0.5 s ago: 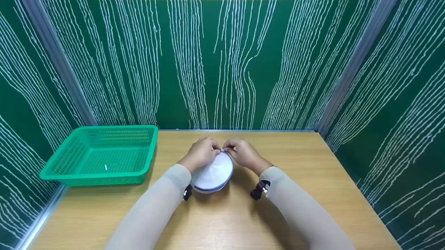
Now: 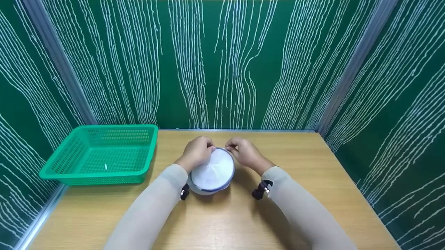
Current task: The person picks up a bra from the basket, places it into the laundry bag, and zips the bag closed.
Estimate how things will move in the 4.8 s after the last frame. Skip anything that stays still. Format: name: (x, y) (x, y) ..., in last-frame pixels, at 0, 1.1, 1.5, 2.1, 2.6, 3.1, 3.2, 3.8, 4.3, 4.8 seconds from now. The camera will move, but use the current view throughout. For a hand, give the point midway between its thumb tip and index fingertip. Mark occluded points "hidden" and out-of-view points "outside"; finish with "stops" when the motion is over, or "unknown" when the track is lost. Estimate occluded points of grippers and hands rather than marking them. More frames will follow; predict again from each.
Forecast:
left hand: (224, 147) (225, 143) (227, 147) (219, 146) (221, 144) (229, 148) (229, 148) (224, 146) (219, 144) (212, 145)

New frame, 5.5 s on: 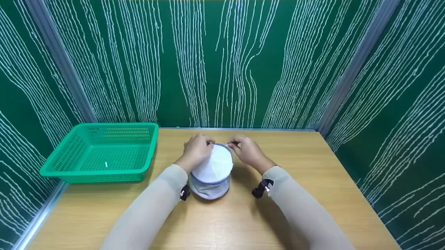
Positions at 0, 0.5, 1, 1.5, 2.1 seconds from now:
left hand: (223, 142) (228, 144) (221, 143) (216, 143) (211, 143)

